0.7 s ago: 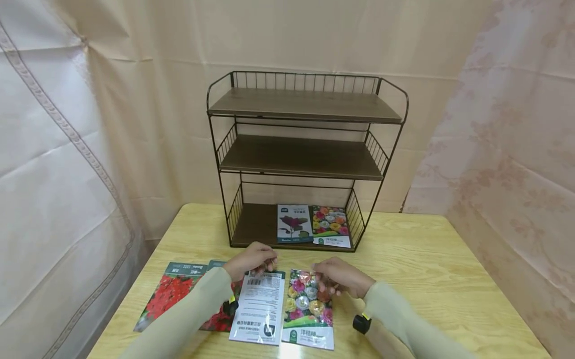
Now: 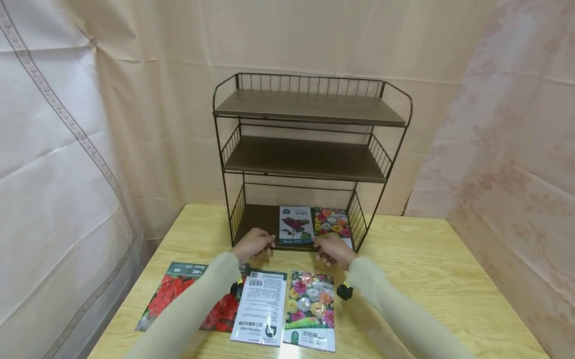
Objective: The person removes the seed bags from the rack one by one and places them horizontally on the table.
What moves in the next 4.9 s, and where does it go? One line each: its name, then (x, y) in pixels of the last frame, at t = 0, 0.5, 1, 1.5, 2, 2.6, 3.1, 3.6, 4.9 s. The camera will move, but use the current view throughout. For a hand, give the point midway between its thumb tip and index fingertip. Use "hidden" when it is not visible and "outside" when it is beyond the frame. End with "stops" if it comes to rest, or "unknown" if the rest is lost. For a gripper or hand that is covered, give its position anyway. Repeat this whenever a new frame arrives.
left hand: (274, 242) (273, 241) (275, 241) (277, 243) (278, 241) (282, 245) (280, 249) (280, 249) (281, 254)
right hand: (313, 241) (316, 237) (314, 240) (311, 243) (310, 245) (311, 247) (309, 248) (308, 250) (311, 253)

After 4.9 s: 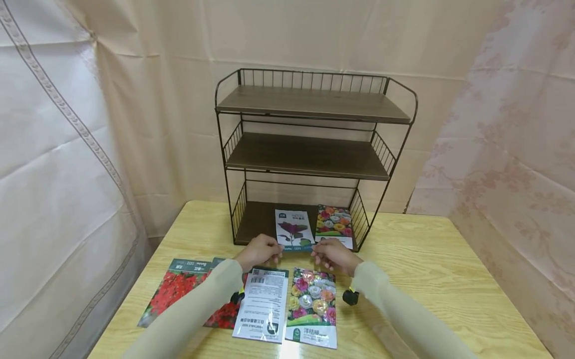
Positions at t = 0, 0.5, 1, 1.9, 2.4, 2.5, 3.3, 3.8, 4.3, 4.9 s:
white seed packet with purple plant picture: (294, 230) (294, 233) (296, 237) (300, 243) (303, 245) (304, 247) (313, 255) (319, 261) (327, 266) (334, 274)
left hand: (283, 251) (285, 257) (287, 261) (292, 268) (294, 272) (294, 274) (304, 284) (311, 294) (317, 301) (324, 309)
right hand: (313, 251) (316, 256) (319, 260) (323, 267) (327, 271) (328, 273) (337, 283) (345, 290) (352, 297) (359, 305)

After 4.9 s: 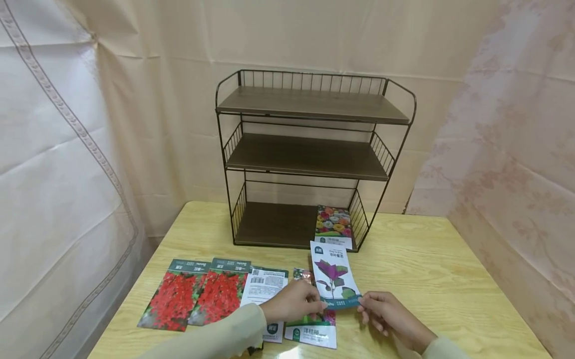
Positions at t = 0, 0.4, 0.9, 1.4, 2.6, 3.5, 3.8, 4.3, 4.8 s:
white seed packet with purple plant picture: (334, 274) (340, 280) (349, 289) (355, 294) (363, 301) stops
left hand: (324, 309) (329, 316) (336, 325) (343, 330) (347, 338) (345, 331) (344, 315) (330, 269) (318, 247)
right hand: (359, 305) (366, 313) (377, 323) (383, 326) (394, 338) (396, 341) (397, 322) (379, 279) (361, 257)

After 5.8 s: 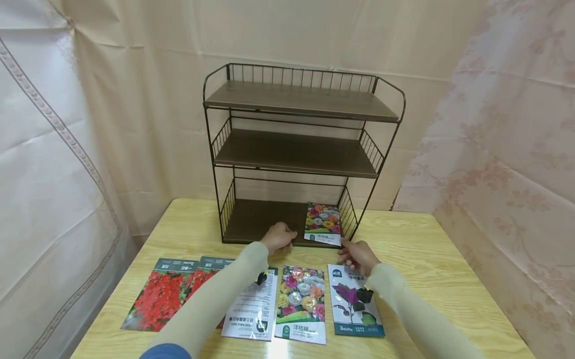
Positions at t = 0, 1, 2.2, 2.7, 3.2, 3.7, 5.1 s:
seed packet with multicolored flowers: (323, 223) (323, 223) (319, 225) (318, 226) (317, 227) (318, 231) (323, 246)
left hand: (297, 235) (298, 241) (304, 243) (304, 244) (304, 246) (307, 254) (313, 274)
right hand: (341, 246) (333, 244) (330, 246) (332, 248) (333, 249) (337, 254) (346, 270)

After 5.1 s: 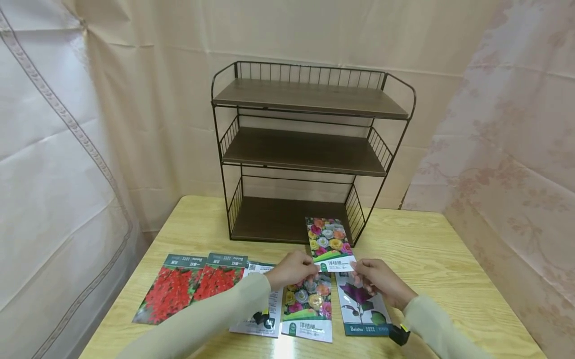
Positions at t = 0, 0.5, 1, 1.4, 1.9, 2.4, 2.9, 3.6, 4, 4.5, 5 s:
seed packet with multicolored flowers: (330, 244) (332, 250) (335, 256) (342, 261) (350, 269) (358, 271) (371, 274) (391, 275) (401, 274) (406, 277) (409, 282)
left hand: (319, 272) (325, 282) (331, 290) (338, 297) (344, 306) (352, 308) (364, 311) (383, 311) (394, 308) (394, 310) (397, 315)
right hand: (353, 269) (358, 275) (363, 280) (369, 286) (378, 294) (386, 297) (398, 303) (418, 308) (428, 308) (434, 310) (439, 313)

